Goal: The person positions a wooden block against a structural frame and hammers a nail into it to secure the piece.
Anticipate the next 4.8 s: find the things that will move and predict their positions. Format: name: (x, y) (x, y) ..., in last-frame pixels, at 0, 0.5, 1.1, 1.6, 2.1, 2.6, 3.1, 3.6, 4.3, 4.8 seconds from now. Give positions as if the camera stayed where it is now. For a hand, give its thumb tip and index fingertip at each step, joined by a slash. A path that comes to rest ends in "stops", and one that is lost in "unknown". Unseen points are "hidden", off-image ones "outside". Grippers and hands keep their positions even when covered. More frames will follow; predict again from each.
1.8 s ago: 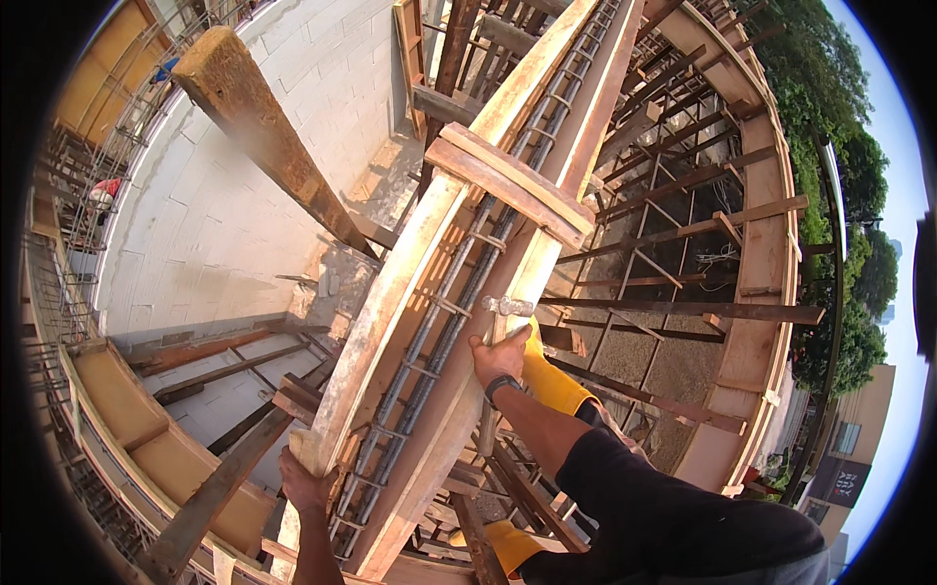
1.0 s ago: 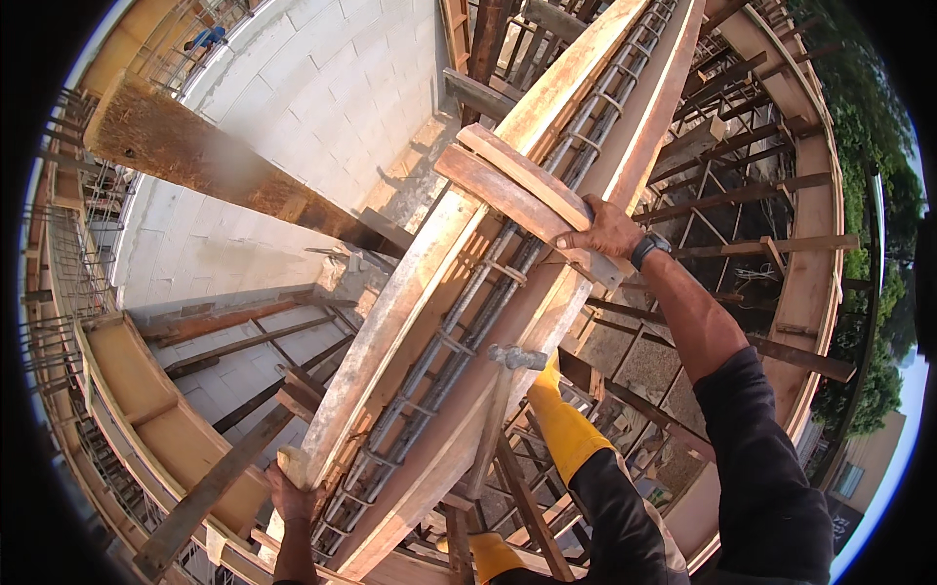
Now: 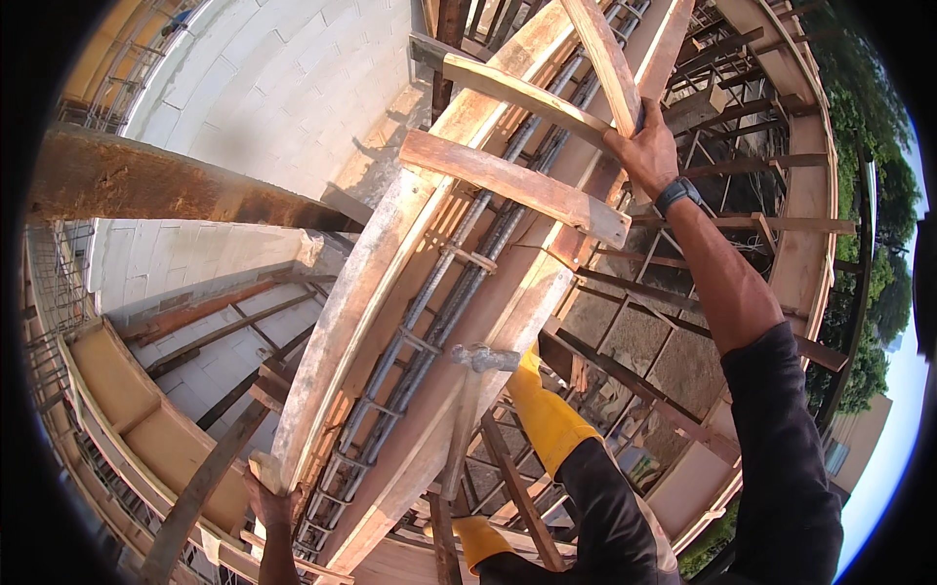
wide pale wooden slat: (534, 102) (528, 124) (528, 124) (528, 124) (506, 117) (488, 151) (451, 215) (480, 223) (484, 215) (461, 215)
reddish wooden slat: (515, 183) (515, 183) (516, 179) (565, 65) (594, 107) stops
narrow wooden slat: (603, 56) (580, 60) (617, 95) stops
right hand: (606, 135)/(637, 104) (602, 111)/(641, 93) (560, 171)/(579, 119) (608, 100)/(629, 64) (566, 168)/(568, 133) (550, 202)/(558, 148) (545, 274)/(541, 209) (569, 297)/(600, 219) (579, 280)/(597, 230) (554, 270)/(571, 219)

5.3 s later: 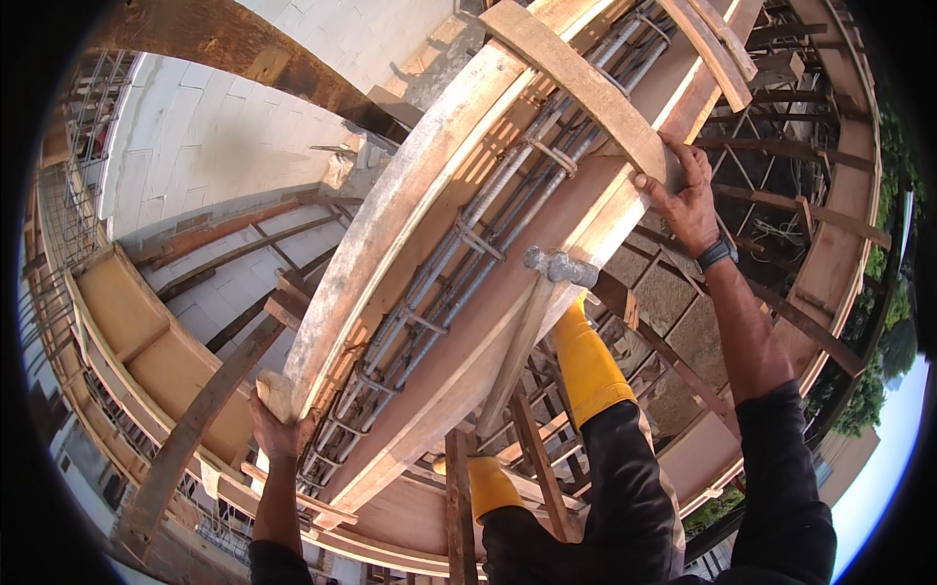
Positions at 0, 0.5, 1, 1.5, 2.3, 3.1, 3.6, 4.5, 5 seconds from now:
wide pale wooden slat: (586, 86) (580, 98) (581, 100) (589, 87) (632, 103) (515, 119) (514, 120) (513, 122) (534, 104)
short wooden block: (277, 395) (279, 397) (277, 394) (278, 394) (279, 394) (278, 400) (287, 394) (667, 165) (651, 109)
left hand: (312, 416)/(252, 385) (315, 416)/(253, 385) (313, 414)/(253, 384) (312, 414)/(252, 385) (311, 414)/(252, 384) (309, 418)/(253, 389) (318, 420)/(261, 386) (516, 181)/(504, 179) (492, 166)/(476, 145)
right hand: (638, 183)/(661, 138) (633, 196)/(655, 146) (634, 199)/(655, 149) (649, 191)/(666, 144) (660, 173)/(636, 175) (540, 121)/(542, 110) (481, 186)/(484, 165) (658, 188)/(664, 149) (666, 110)/(652, 102)

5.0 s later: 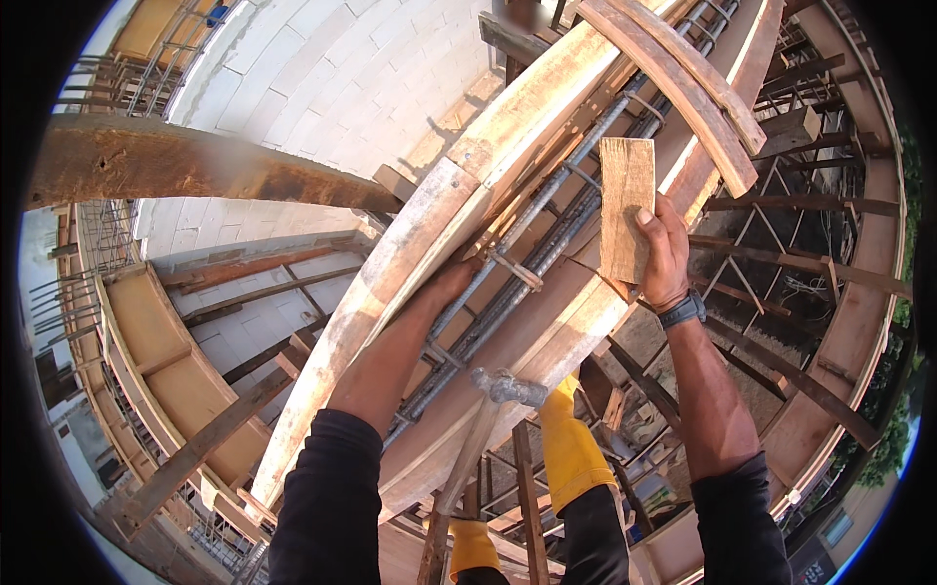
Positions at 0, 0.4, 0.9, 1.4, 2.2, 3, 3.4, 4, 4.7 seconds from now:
wide pale wooden slat: (527, 190) (516, 195) (517, 189) (522, 190) (440, 268) (335, 424) (344, 491) (359, 531) (443, 393)
short wooden block: (627, 209) (621, 204) (622, 202) (627, 202) (626, 203) (589, 181) (567, 189) (561, 191) (520, 281)
left hand: (479, 259)/(469, 233) (464, 253)/(467, 257) (462, 256)/(459, 235) (469, 251)/(459, 235) (368, 291)/(356, 269) (138, 478)/(135, 431) (197, 515)/(195, 487) (228, 555)/(229, 535) (227, 314)/(298, 279)
right hand: (641, 212)/(631, 198) (624, 209)/(619, 198) (619, 206)/(619, 202) (619, 207)/(617, 201) (614, 202)/(615, 203) (580, 191)/(603, 172) (576, 199)/(590, 170) (569, 199)/(594, 176) (576, 490)/(572, 403)

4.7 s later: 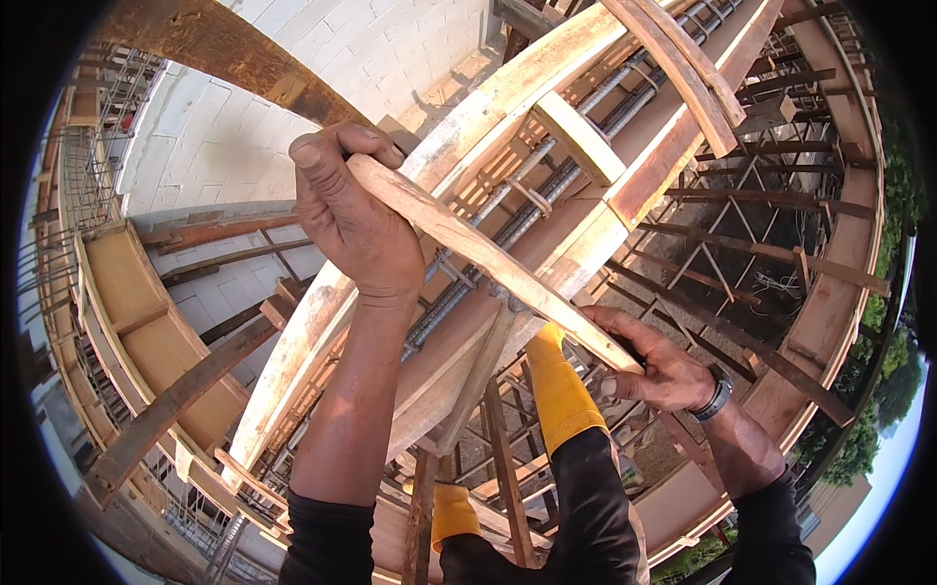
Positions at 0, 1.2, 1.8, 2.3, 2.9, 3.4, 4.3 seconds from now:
wide pale wooden slat: (490, 260) (535, 165) (535, 165) (535, 165) (513, 147) (537, 156) (540, 146)
short wooden block: (578, 139) (592, 114) (588, 119) (596, 114) (587, 122) stops
left hand: (303, 144)/(367, 140) (432, 145)/(416, 141) stops
right hand: (604, 383)/(589, 305) (604, 151)/(617, 126) (604, 145)/(622, 123) (607, 139)/(627, 116) (580, 211)/(603, 156) (589, 235)/(600, 196) (589, 227)/(601, 187)

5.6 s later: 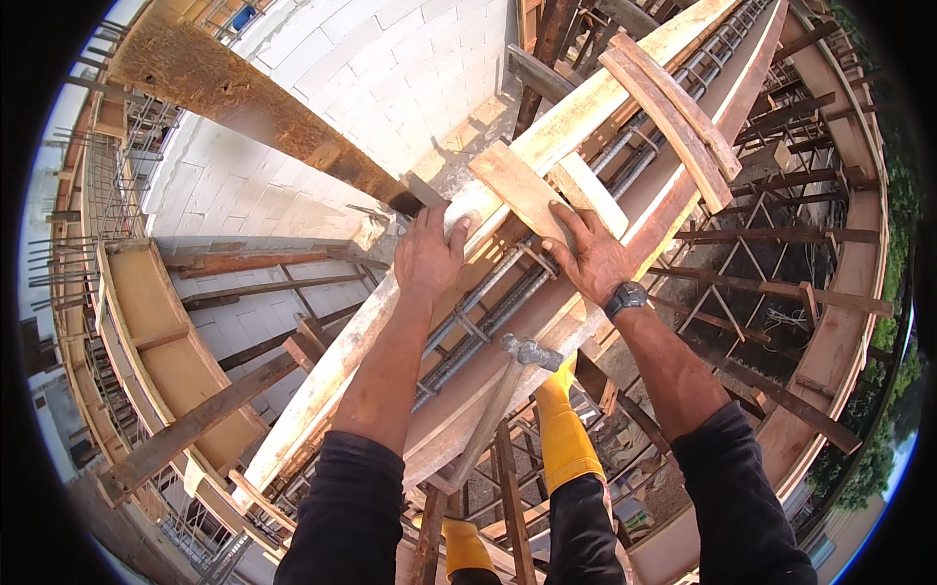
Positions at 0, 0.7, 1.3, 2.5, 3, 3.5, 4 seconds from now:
left hand: (462, 220)/(443, 205) (485, 403)/(475, 377) (478, 553)/(474, 542) (462, 584)/(466, 575) outside/(460, 582) outside outside/(441, 577)

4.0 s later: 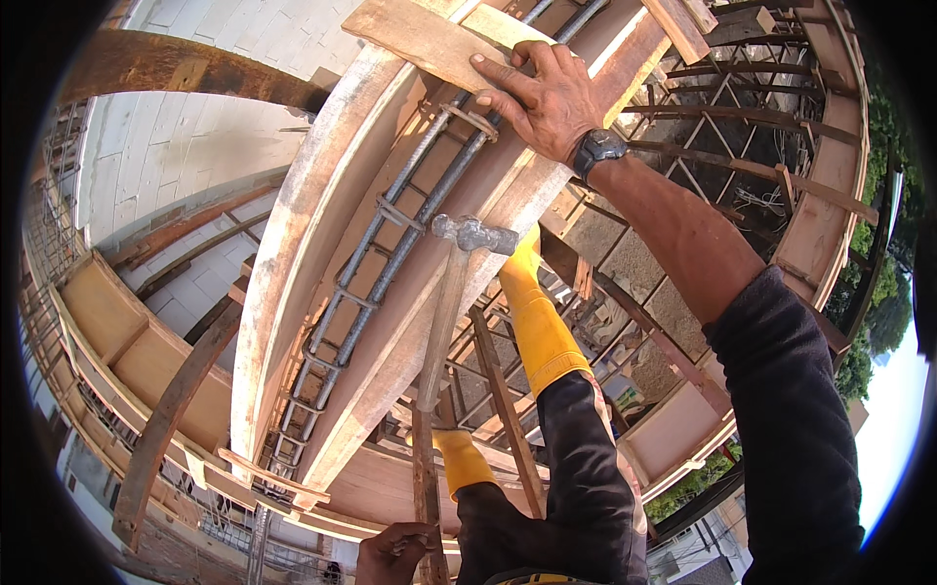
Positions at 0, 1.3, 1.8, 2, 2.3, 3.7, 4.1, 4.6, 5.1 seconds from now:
ball-peen hammer: (454, 279) (454, 279) (454, 279) (455, 279) (507, 306) (665, 177) (689, 235) (639, 212) (653, 167)
wide pale wooden slat: (447, 53) (505, 85) (506, 84) (508, 84) (507, 85) (503, 82) (504, 79) (498, 73) (508, 83)
left hand: (421, 533)/(431, 522) (576, 135)/(565, 125) (574, 129)/(568, 125) (571, 135)/(568, 131) (570, 132)/(567, 130) (562, 151)/(573, 139) (558, 154)/(568, 141) (561, 152)/(571, 144) (531, 96)/(558, 77)
right hand: (488, 96)/(476, 60) (515, 51)/(495, 27) (458, 319)/(497, 280) (428, 318)/(468, 289) (497, 363)/(515, 334) (647, 214)/(634, 220) (656, 278)/(654, 248) (622, 260)/(638, 234) (608, 165)/(621, 169)

